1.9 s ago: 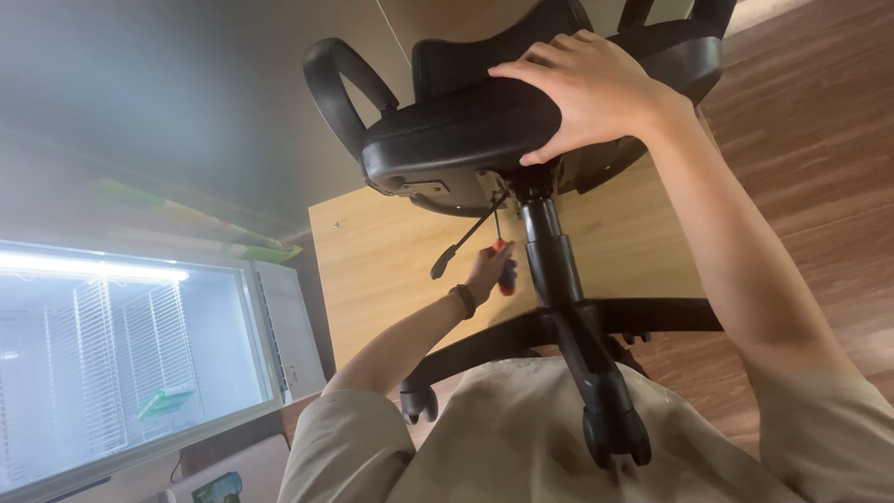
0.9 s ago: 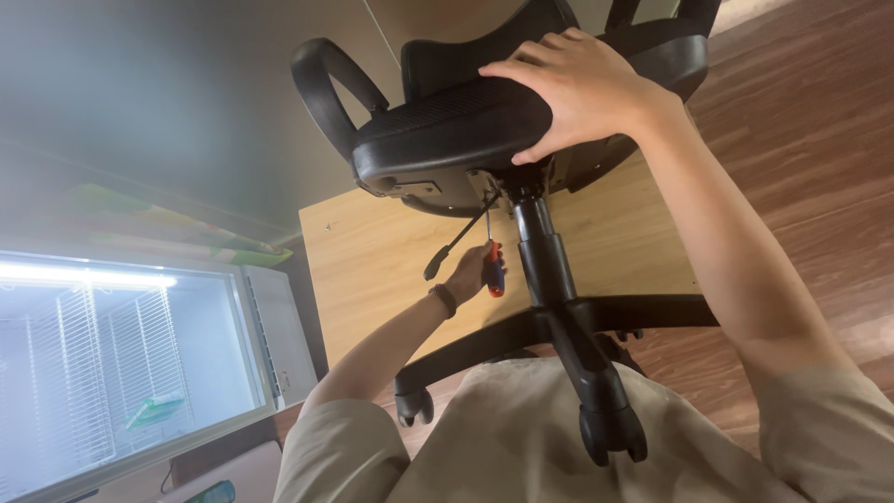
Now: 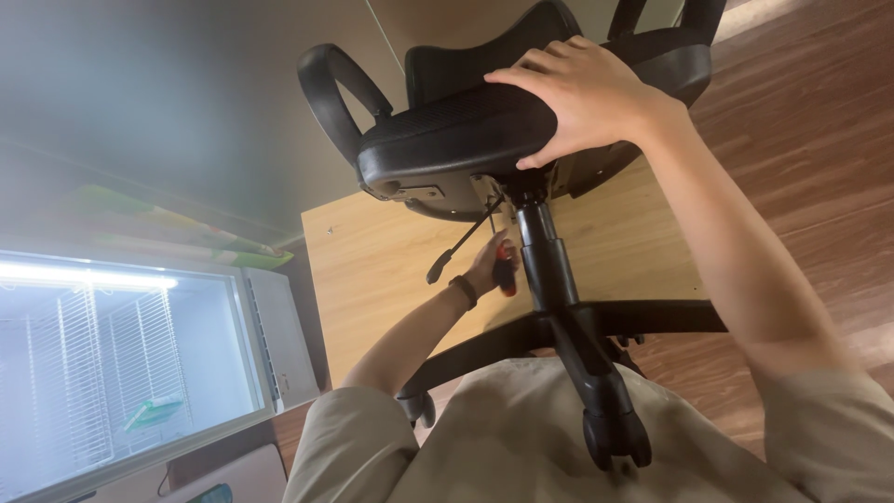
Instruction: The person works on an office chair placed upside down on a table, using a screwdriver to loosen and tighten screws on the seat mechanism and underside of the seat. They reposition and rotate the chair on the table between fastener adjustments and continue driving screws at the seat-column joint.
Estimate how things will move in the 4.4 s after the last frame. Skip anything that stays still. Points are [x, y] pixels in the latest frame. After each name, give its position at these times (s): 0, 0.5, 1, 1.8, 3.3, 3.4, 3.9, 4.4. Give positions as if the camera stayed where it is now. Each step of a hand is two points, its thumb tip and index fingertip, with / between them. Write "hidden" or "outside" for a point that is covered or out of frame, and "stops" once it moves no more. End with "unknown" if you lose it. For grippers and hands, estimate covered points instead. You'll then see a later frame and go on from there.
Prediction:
left hand: [507, 230]/[505, 244] [505, 241]/[498, 252] [507, 261]/[507, 262] [491, 252]/[500, 252] [519, 248]/[518, 257] [506, 250]/[510, 258] [502, 256]/[507, 259] [511, 254]/[503, 264]
right hand: [529, 168]/[497, 74] [535, 167]/[488, 94] [480, 189]/[422, 109] [479, 183]/[429, 100] [482, 181]/[435, 101] stops

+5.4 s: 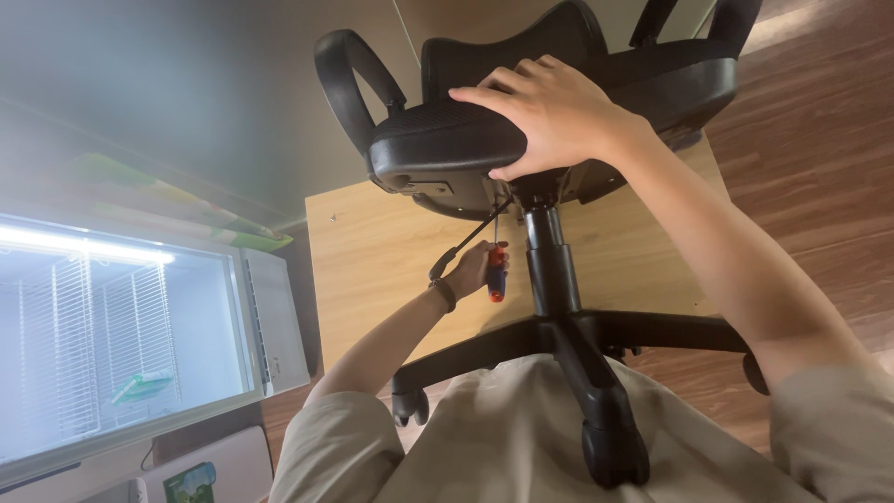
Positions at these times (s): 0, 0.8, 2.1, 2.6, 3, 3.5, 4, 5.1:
left hand: [494, 246]/[504, 247] [510, 254]/[494, 242] [506, 253]/[502, 253] [512, 259]/[515, 260] [519, 255]/[513, 259] [515, 251]/[504, 259] stops

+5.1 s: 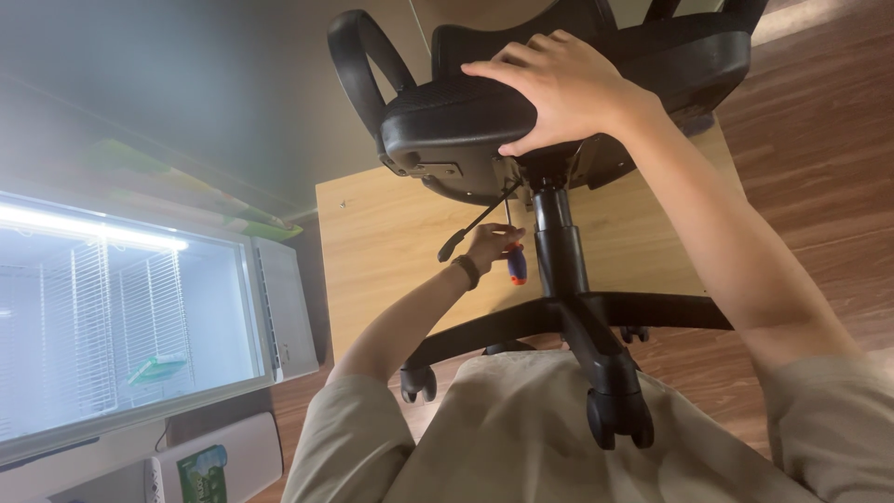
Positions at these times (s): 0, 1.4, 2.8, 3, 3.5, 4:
left hand: [523, 231]/[516, 230] [530, 228]/[523, 212] [526, 223]/[518, 238] [509, 224]/[512, 229] [510, 231]/[516, 242] [515, 239]/[509, 247]

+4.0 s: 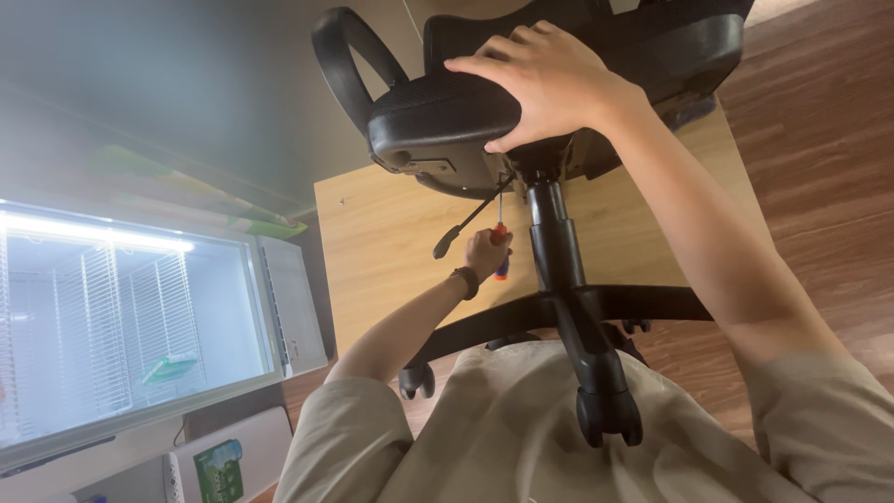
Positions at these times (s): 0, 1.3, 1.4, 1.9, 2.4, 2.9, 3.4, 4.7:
left hand: [510, 235]/[504, 242] [495, 228]/[513, 235] [496, 227]/[511, 236] [511, 233]/[504, 237] [520, 216]/[520, 231] [526, 216]/[521, 236] [506, 222]/[515, 233] [498, 227]/[513, 228]

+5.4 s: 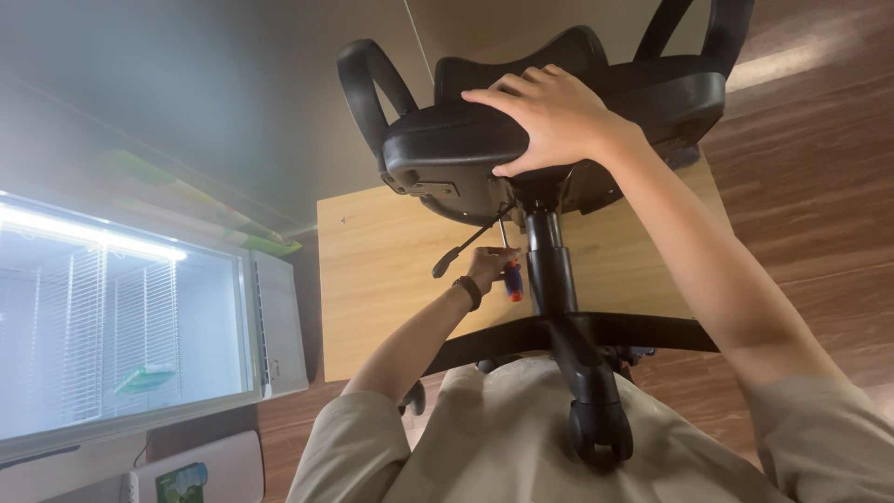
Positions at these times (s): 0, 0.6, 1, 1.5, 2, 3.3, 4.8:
orange and blue screwdriver: [510, 260] [498, 263] [506, 264] [502, 263] [489, 271] [519, 253] [526, 254]
black office chair: [541, 200] [541, 200] [541, 199] [534, 192] [534, 192] [469, 180] [456, 175]
left hand: [519, 251]/[513, 253] [503, 246]/[505, 259] [511, 264]/[513, 267] [513, 263]/[495, 278] [498, 280]/[478, 283] [423, 153]/[381, 89] [415, 148]/[377, 84]
right hand: [502, 175]/[471, 92] [505, 176]/[474, 92] [503, 174]/[472, 93] [531, 248]/[526, 241] [484, 266]/[478, 275] [507, 248]/[517, 249] [514, 246]/[524, 251]

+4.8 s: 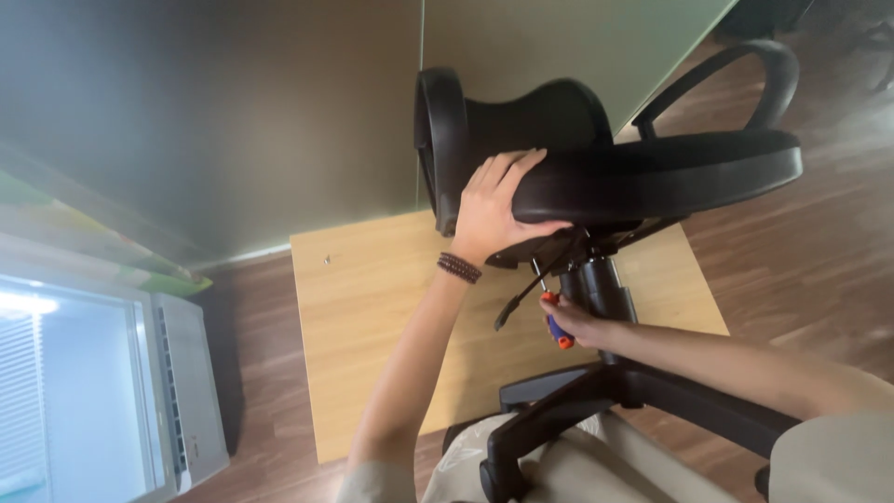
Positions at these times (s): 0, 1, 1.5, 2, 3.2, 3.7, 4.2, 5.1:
left hand: [568, 220]/[541, 150] [581, 217]/[556, 149] [583, 220]/[558, 156] [577, 217]/[546, 161] [577, 222]/[553, 156] [545, 260]/[501, 219] [543, 362]/[531, 358] [542, 324]/[540, 324]
right hand: [541, 301]/[545, 304] [533, 296]/[550, 297] [540, 299]/[555, 300] [544, 299]/[561, 294] [533, 289]/[539, 298] [527, 283]/[535, 293] [525, 291]/[539, 295] [529, 304]/[544, 310]

